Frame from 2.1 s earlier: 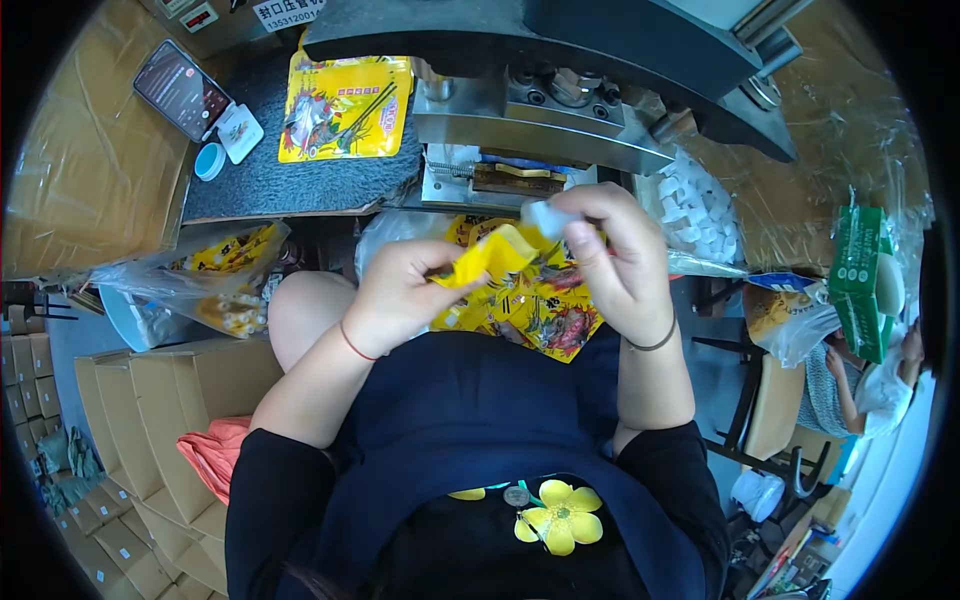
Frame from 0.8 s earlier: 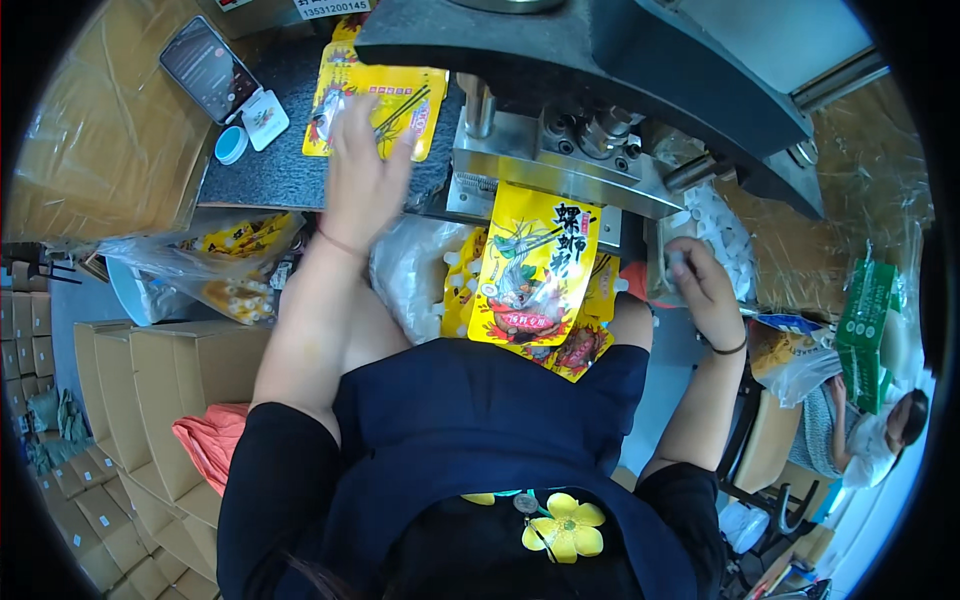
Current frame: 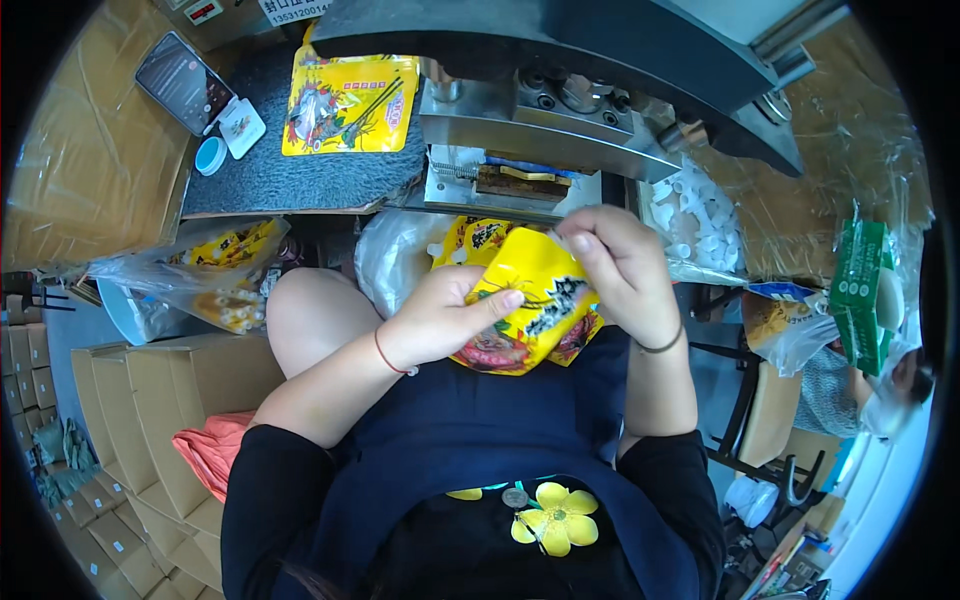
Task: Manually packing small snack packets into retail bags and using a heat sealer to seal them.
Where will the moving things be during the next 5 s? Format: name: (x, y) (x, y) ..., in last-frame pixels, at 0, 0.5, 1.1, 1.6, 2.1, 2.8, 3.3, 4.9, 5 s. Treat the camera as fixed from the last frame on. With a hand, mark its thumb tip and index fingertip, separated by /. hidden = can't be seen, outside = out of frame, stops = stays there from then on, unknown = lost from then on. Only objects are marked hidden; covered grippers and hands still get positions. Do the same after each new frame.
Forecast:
yellow printed pouch: (523, 303) (522, 249) (518, 252) hidden hidden hidden hidden hidden hidden
yellow printed pouch: (350, 105) (350, 105) (372, 192) (535, 301) (521, 246) (519, 250) hidden hidden hidden
yellow printed pouch: hidden hidden (352, 106) (352, 106) (352, 106) (399, 205) (542, 317) (521, 253) (521, 253)
yellow printed pouch: hidden hidden hidden hidden hidden (350, 100) (350, 100) (382, 193) (394, 196)
white plastic spout: hidden hidden (689, 204) (584, 247) hidden hidden hidden hidden hidden
white plastic spout: hidden hidden hidden hidden hidden (656, 236) (581, 254) hidden hidden
left hand: (519, 299)/(526, 296) (518, 247)/(535, 227) (365, 220)/(374, 193) (514, 307)/(522, 306) (516, 264)/(534, 240) (383, 231)/(387, 220) (531, 322)/(543, 320) (380, 216)/(388, 191) (369, 217)/(379, 203)
right hand: (564, 242)/(560, 232) (657, 254)/(664, 246) (679, 211)/(684, 201) (591, 245)/(585, 237) (664, 210)/(665, 192) (650, 235)/(654, 227) (589, 240)/(585, 238) (672, 239)/(677, 225) (663, 243)/(666, 229)

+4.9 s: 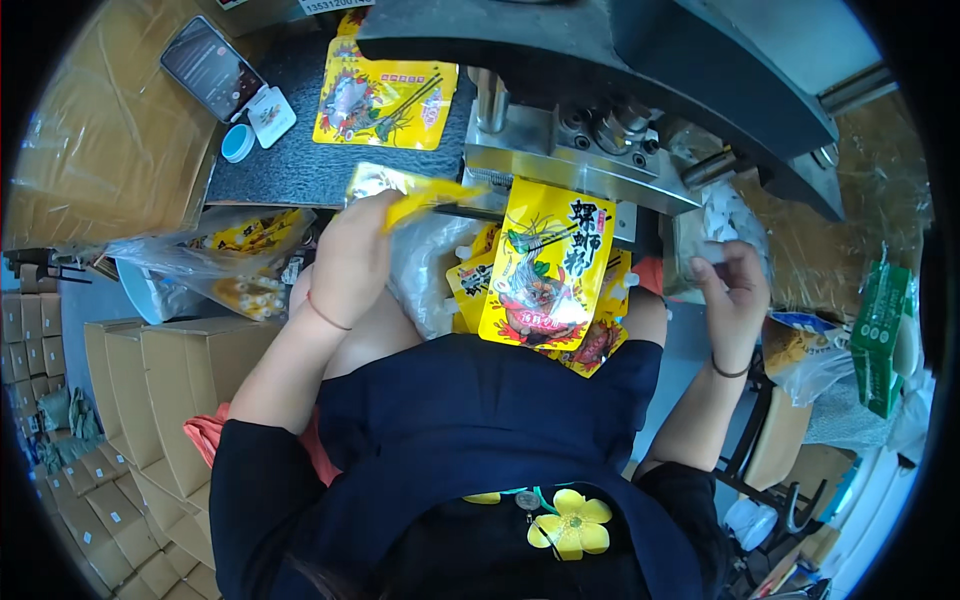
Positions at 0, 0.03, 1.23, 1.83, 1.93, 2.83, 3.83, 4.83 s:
yellow printed pouch: (411, 196) (423, 201) (549, 261) (549, 261) hidden hidden hidden hidden
yellow printed pouch: (384, 102) (384, 102) (381, 106) (528, 266) (549, 290) (546, 261) hidden hidden
yellow printed pouch: hidden hidden hidden (387, 104) (387, 104) (380, 112) (563, 290) (545, 274)
yellow printed pouch: hidden hidden hidden hidden hidden hidden (384, 103) (374, 154)
white plastic spout: hidden hidden (705, 227) (597, 252) (586, 246) hidden hidden hidden
white plastic spout: hidden hidden hidden hidden hidden (706, 231) (576, 199) (561, 181)
left hand: (408, 219)/(417, 194) (397, 220)/(407, 206) (421, 130)/(400, 85) (513, 294)/(506, 282) (534, 302)/(531, 294) (409, 155)/(396, 111) (543, 301)/(562, 281) (415, 189)/(395, 126)
right hand: (699, 260)/(705, 247) (690, 264)/(694, 250) (702, 235)/(710, 218) (593, 264)/(597, 251) (592, 250)/(595, 241) (713, 244)/(716, 222) (707, 224)/(718, 196) (688, 225)/(692, 212)

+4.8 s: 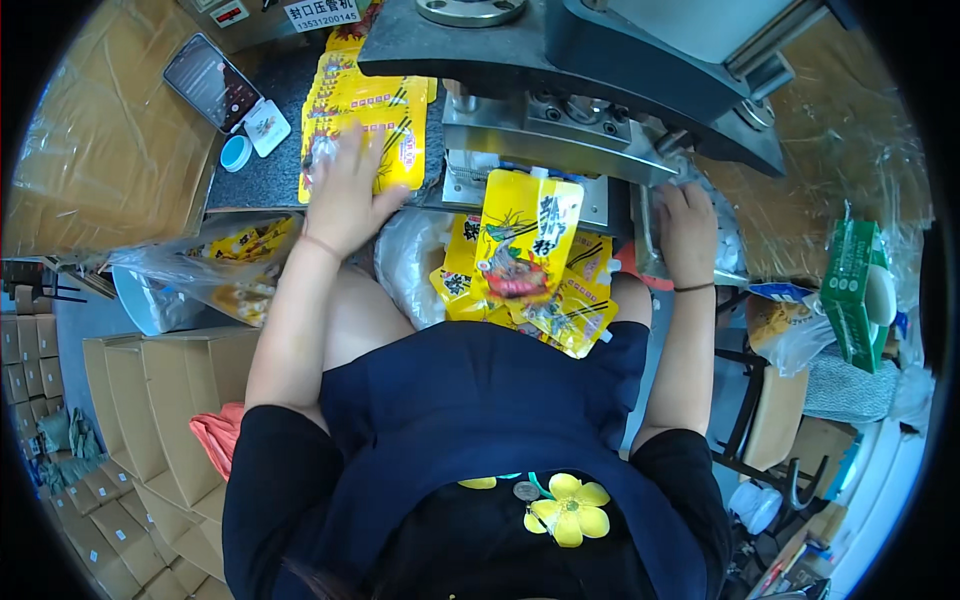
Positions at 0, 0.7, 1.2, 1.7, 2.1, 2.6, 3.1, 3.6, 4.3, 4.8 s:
yellow printed pouch: (363, 156) (542, 318) (523, 248) (536, 247) (536, 247) hidden hidden hidden hidden hidden
yellow printed pouch: hidden (362, 156) (362, 156) (362, 160) (490, 253) (531, 281) (525, 245) (525, 245) hidden hidden
yellow printed pouch: hidden hidden hidden hidden (362, 150) (362, 150) (362, 148) (501, 255) (524, 246) (524, 246)
yellow printed pouch: hidden hidden hidden hidden hidden hidden hidden (361, 130) (361, 130) (392, 189)
white plastic spout: hidden hidden hidden (687, 207) (550, 233) (558, 202) hidden hidden hidden hidden
white plastic spout: hidden hidden hidden hidden hidden (664, 253) (611, 254) (555, 214) hidden hidden
left hand: (402, 188)/(382, 131) (533, 307)/(539, 294) (522, 246)/(540, 225) (400, 201)/(392, 152) (492, 273)/(483, 266) (537, 285)/(551, 261) (409, 162)/(379, 114) (498, 273)/(488, 268) (528, 237)/(541, 215) (378, 218)/(377, 186)
right hand: (661, 208)/(665, 196) (590, 244)/(580, 235) (664, 229)/(660, 206) (686, 217)/(683, 201) (569, 228)/(557, 217) (678, 212)/(656, 213) (605, 268)/(600, 240) (545, 227)/(553, 216) (663, 224)/(663, 206) (657, 223)/(657, 215)

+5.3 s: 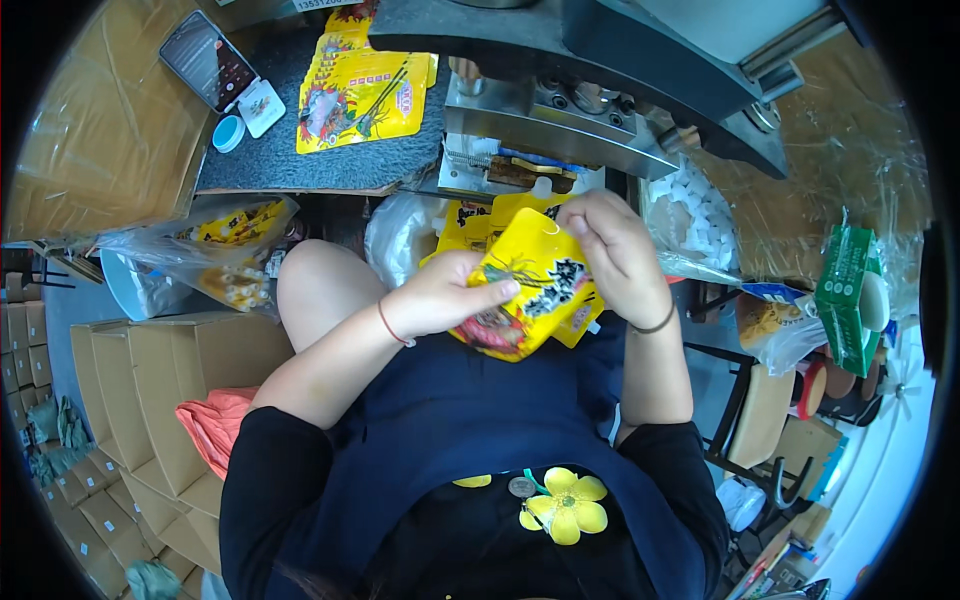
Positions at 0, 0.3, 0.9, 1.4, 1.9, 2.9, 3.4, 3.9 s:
yellow printed pouch: (525, 286) (529, 249) (523, 237) hidden hidden hidden hidden hidden
yellow printed pouch: (360, 105) (360, 105) (378, 138) (509, 254) (547, 310) (548, 240) stops
yellow printed pouch: hidden hidden (366, 89) (366, 89) (366, 89) (380, 109) (471, 223) (565, 307)
white plastic spout: hidden hidden hidden (546, 202) (604, 237) hidden hidden hidden
white plastic spout: hidden hidden hidden hidden hidden hidden (638, 234) (592, 227)
left hand: (514, 291)/(523, 287) (522, 265)/(539, 246) (394, 177)/(394, 132) (490, 274)/(482, 268) (542, 318)/(543, 306) (344, 115)/(324, 90) (427, 231)/(425, 234) (533, 307)/(535, 307)
right hand: (574, 221)/(570, 221) (673, 209)/(676, 180) (660, 207)/(662, 187) (559, 217)/(556, 202) (607, 234)/(609, 225) (647, 219)/(648, 199) (640, 242)/(646, 234) (611, 221)/(608, 219)

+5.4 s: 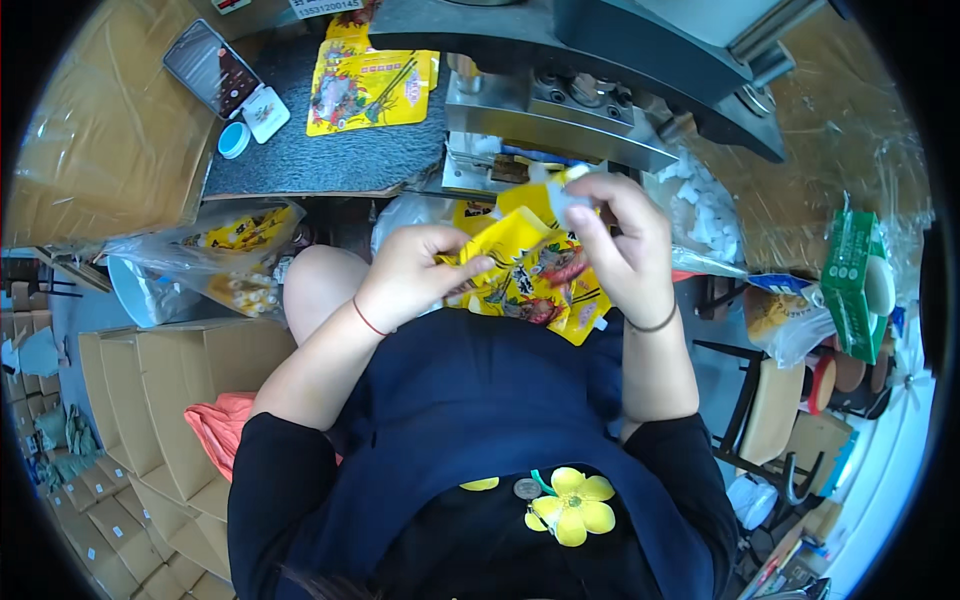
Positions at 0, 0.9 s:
yellow printed pouch: (501, 244) (532, 238)
left hand: (488, 265)/(478, 260) (394, 106)/(370, 67)
right hand: (570, 214)/(572, 195) (675, 200)/(685, 185)

